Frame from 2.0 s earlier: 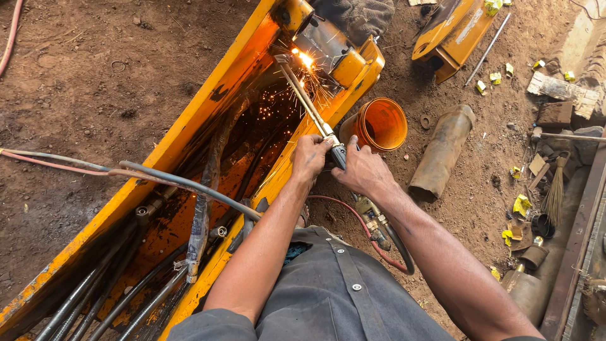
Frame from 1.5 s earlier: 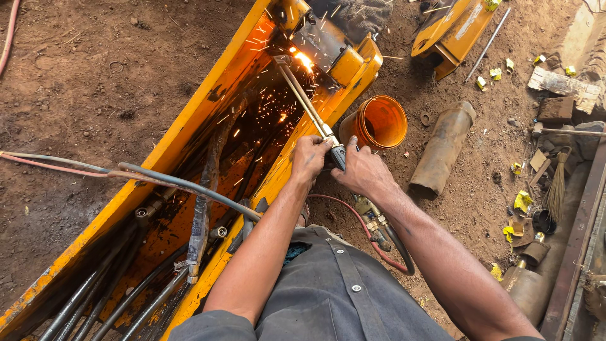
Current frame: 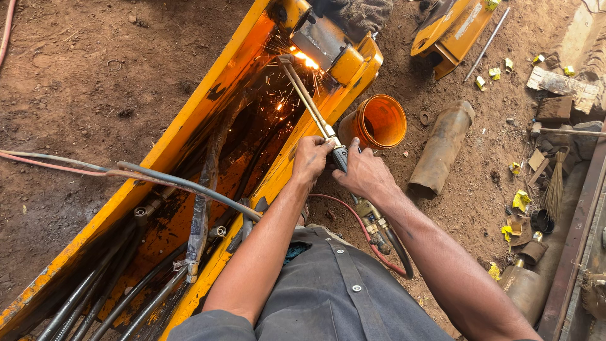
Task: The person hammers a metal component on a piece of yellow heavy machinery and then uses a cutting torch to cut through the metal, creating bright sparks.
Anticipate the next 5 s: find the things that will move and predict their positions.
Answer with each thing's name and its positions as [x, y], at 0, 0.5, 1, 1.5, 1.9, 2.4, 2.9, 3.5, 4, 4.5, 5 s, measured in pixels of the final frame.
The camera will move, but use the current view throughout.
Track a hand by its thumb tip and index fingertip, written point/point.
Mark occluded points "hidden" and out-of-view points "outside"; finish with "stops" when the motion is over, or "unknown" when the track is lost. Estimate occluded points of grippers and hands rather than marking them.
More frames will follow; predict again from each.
left hand: [337, 137]/[338, 143] [336, 137]/[337, 142] [337, 137]/[339, 142] [338, 139]/[339, 143] [339, 139]/[341, 145] [338, 136]/[340, 143] [342, 136]/[343, 143] [355, 138]/[353, 146] [353, 143]/[351, 153] [353, 144]/[354, 149] [354, 145]/[354, 149]

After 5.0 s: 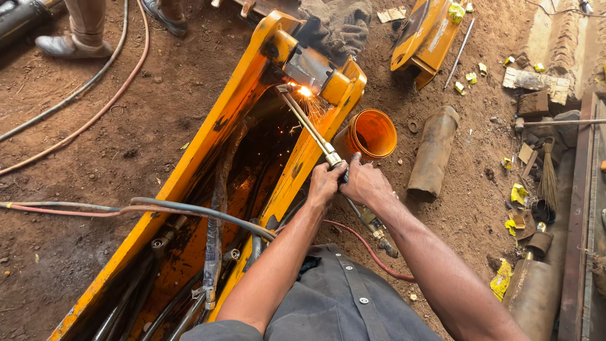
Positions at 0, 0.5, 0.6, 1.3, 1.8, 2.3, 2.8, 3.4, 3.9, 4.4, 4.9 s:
left hand: [349, 158]/[350, 161] [348, 157]/[349, 164] [347, 157]/[347, 165] [348, 158]/[349, 164] [348, 159]/[348, 166] [349, 159]/[348, 167] [348, 161]/[348, 169] [348, 163]/[347, 171] stops

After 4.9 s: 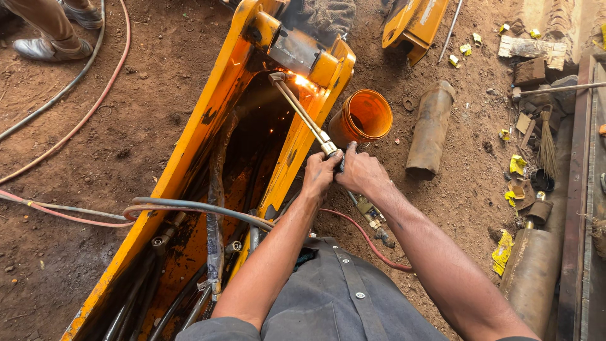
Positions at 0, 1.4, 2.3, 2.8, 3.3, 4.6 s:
left hand: [344, 147]/[344, 155] [343, 149]/[344, 156] [343, 150]/[345, 157] [343, 152]/[344, 159] [342, 154]/[344, 163] [343, 155]/[343, 168]
right hand: [335, 173]/[355, 133] [334, 175]/[355, 135] [336, 177]/[356, 137] [335, 178]/[355, 138] [335, 181]/[354, 140] [336, 182]/[359, 145]

